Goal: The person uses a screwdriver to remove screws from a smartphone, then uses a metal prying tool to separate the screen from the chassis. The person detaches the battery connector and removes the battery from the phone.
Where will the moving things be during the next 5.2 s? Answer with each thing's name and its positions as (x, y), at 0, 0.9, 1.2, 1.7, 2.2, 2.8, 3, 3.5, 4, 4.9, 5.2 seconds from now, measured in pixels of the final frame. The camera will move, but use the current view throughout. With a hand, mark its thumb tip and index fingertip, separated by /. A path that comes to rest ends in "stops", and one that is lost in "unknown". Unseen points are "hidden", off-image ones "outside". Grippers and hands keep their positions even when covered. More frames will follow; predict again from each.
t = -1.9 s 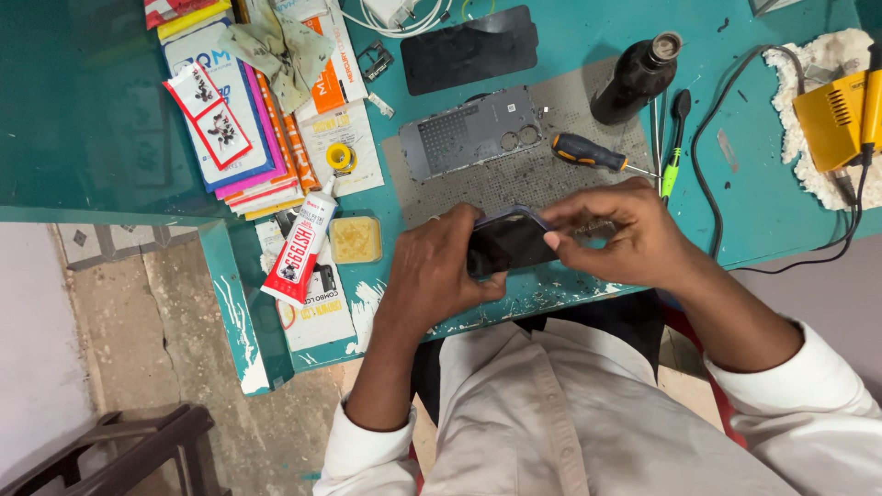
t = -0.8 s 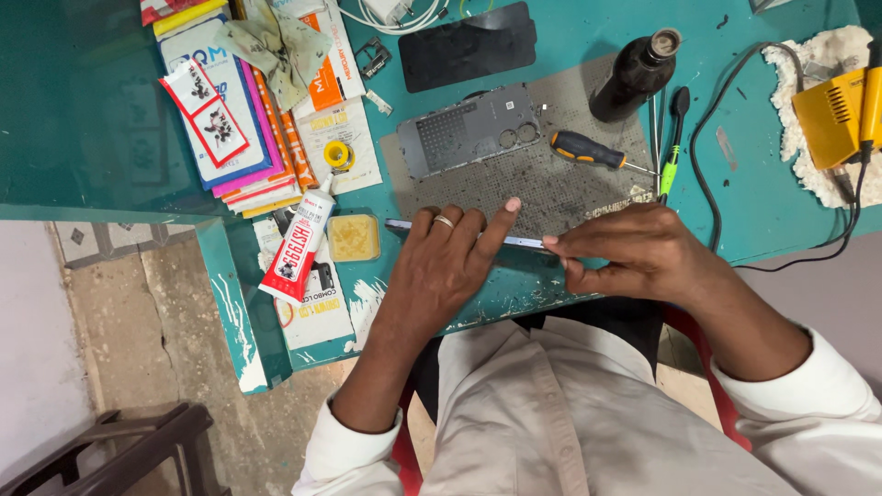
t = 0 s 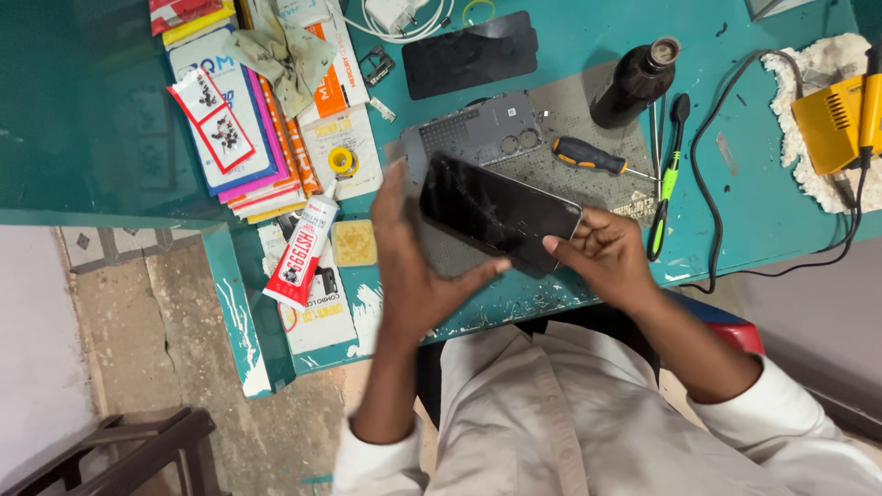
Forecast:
smartphone with pale blue frame: (499, 214) (423, 221) (425, 226) (431, 224) (438, 227) (440, 232) (441, 232) (444, 232) (445, 233) (446, 229) (445, 226)
thin metal prying blade: (726, 153) (726, 153) (726, 153) (718, 133) (614, 176) (560, 221) (558, 218) (529, 250) hidden hidden (521, 253)
left hand: (500, 259)/(398, 174) (452, 236)/(426, 190) (458, 236)/(421, 194) (464, 235)/(424, 190) (471, 235)/(428, 194) (474, 238)/(427, 200) (474, 236)/(426, 201) (480, 236)/(427, 202) stops
right hand: (548, 243)/(556, 242) (659, 181)/(656, 180) (723, 152)/(741, 148) (725, 147)/(743, 146) (631, 204)/(620, 190) (567, 229)/(560, 213) (565, 219)/(563, 209) (533, 263)/(550, 256) (516, 275)/(528, 268) (517, 283)/(534, 283) (520, 269)/(541, 270)

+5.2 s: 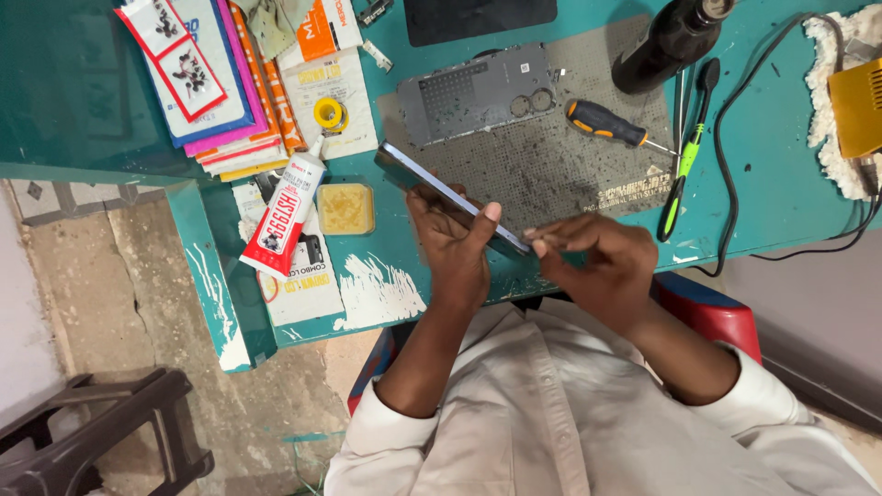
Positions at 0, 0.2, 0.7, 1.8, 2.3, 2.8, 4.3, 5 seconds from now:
right hand: (535, 251)/(559, 254) (546, 236)/(564, 242) (547, 228)/(551, 232) (550, 227)/(555, 229) (539, 262)/(547, 256) (545, 278)/(534, 263) (524, 257)/(543, 253) (540, 244)/(564, 248)

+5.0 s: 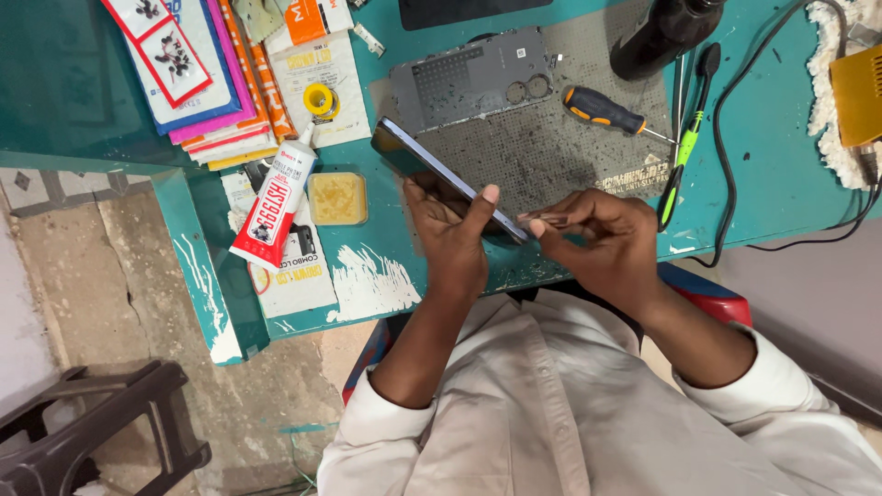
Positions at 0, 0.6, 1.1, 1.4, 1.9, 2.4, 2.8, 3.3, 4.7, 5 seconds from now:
smartphone with pale blue frame: (449, 182) (448, 179) (447, 177) (448, 179) (449, 172) (462, 172) (457, 160) (471, 158) (459, 159) (447, 157)
thin metal prying blade: (546, 218) (534, 216) (537, 203) (529, 204) (630, 164) (760, 112) stops
left hand: (494, 192)/(442, 158) (490, 191)/(438, 157) (489, 189)/(440, 158) (491, 191)/(443, 159) (490, 183)/(439, 153) (511, 181)/(434, 142) (524, 177)/(430, 137) (546, 183)/(441, 138) (533, 178)/(435, 134) (518, 170)/(398, 132)
right hand: (540, 229)/(565, 233) (536, 238)/(561, 241) (540, 205)/(550, 214) (536, 203)/(535, 209) (704, 109)/(707, 114) (672, 139)/(673, 144) (546, 229)/(546, 205) (559, 231)/(558, 204) (555, 227)/(543, 205) (550, 218)/(538, 197)

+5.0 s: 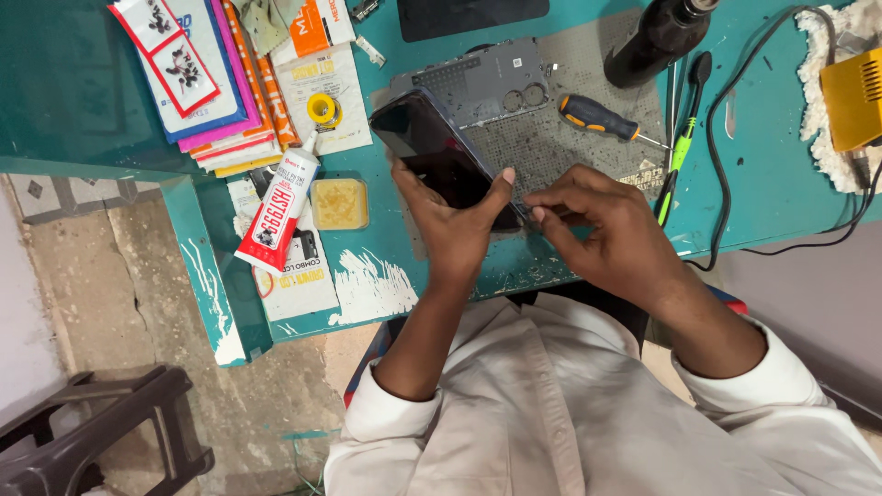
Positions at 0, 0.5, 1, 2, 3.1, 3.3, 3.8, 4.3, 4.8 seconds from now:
smartphone with pale blue frame: (444, 160) (432, 169) (444, 200) (523, 219) (494, 191) (481, 186) (460, 181) stops
small SIM card tray: (525, 211) (500, 150) (476, 92) stops
left hand: (509, 172)/(399, 138) (487, 183)/(403, 152) (491, 214)/(438, 175) (501, 229)/(489, 181) (544, 223)/(470, 150) (534, 221)/(463, 157) (522, 217)/(449, 155) (517, 219)/(446, 158) (515, 225)/(448, 158)
right hand: (537, 214)/(526, 196) (558, 154)/(556, 135) (513, 85)/(518, 63) (588, 229)/(584, 203) (567, 203)/(558, 180) (539, 188)/(533, 167) (511, 190)/(503, 166) (511, 196)/(488, 139) (503, 204)/(493, 133)

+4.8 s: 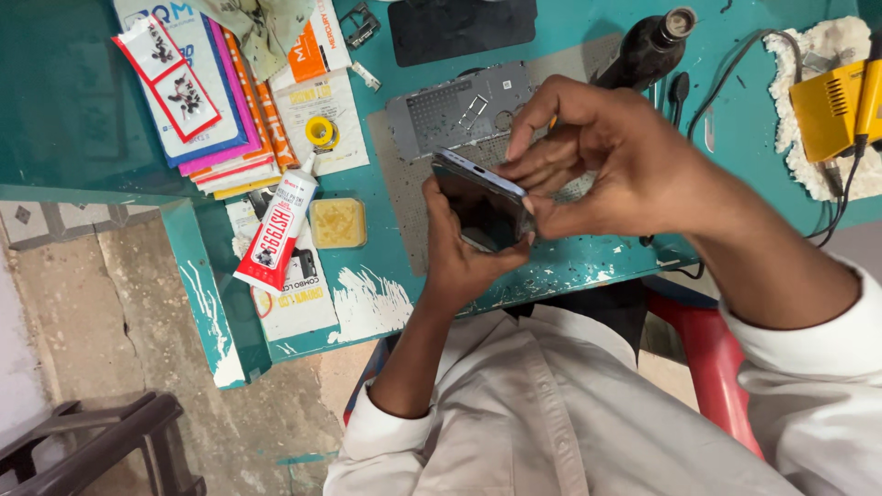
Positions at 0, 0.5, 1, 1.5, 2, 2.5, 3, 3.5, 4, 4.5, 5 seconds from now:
smartphone with pale blue frame: (482, 201) (449, 192) (453, 196) (465, 215) (474, 225) (524, 221) (536, 219) (567, 193) (558, 215) (553, 211) (545, 219)
left hand: (531, 237)/(465, 174) (517, 220)/(446, 166) (519, 230)/(443, 171) (497, 222)/(461, 187) (504, 231)/(472, 194) (424, 225)/(413, 180) (453, 232)/(454, 218) (476, 238)/(523, 240) (547, 233)/(522, 175) (538, 240)/(506, 161) (526, 224)/(474, 131)
right hand: (529, 217)/(519, 150) (491, 221)/(494, 151) (504, 244)/(493, 186) (527, 275)/(530, 236) (546, 278)/(543, 247) (605, 224)/(604, 205) (572, 229)/(602, 168) (583, 195)/(569, 159) (566, 196)/(553, 140) (562, 195)/(558, 132) (551, 203)/(553, 136)

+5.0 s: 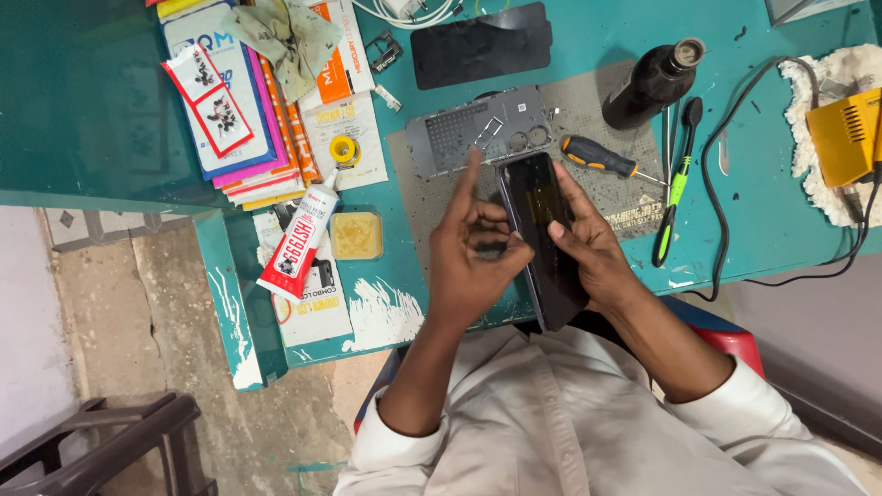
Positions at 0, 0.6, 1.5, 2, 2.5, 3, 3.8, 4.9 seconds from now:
smartphone with pale blue frame: (543, 241) (542, 247) (541, 258) (537, 261) (537, 227) (470, 236) (464, 235) (463, 242)
left hand: (521, 247)/(476, 161) (517, 235)/(499, 171) (492, 206)/(491, 184) (478, 200)/(482, 194) (485, 224)/(455, 182) (414, 234)/(494, 203) (396, 221)/(469, 183) (399, 226)/(462, 195)
right hand: (548, 227)/(552, 165) (546, 235)/(551, 169) (544, 245)/(545, 179) (540, 247)/(542, 183) (540, 229)/(562, 173) (481, 299)/(490, 249) (506, 329)/(499, 315) (486, 292)/(490, 269)

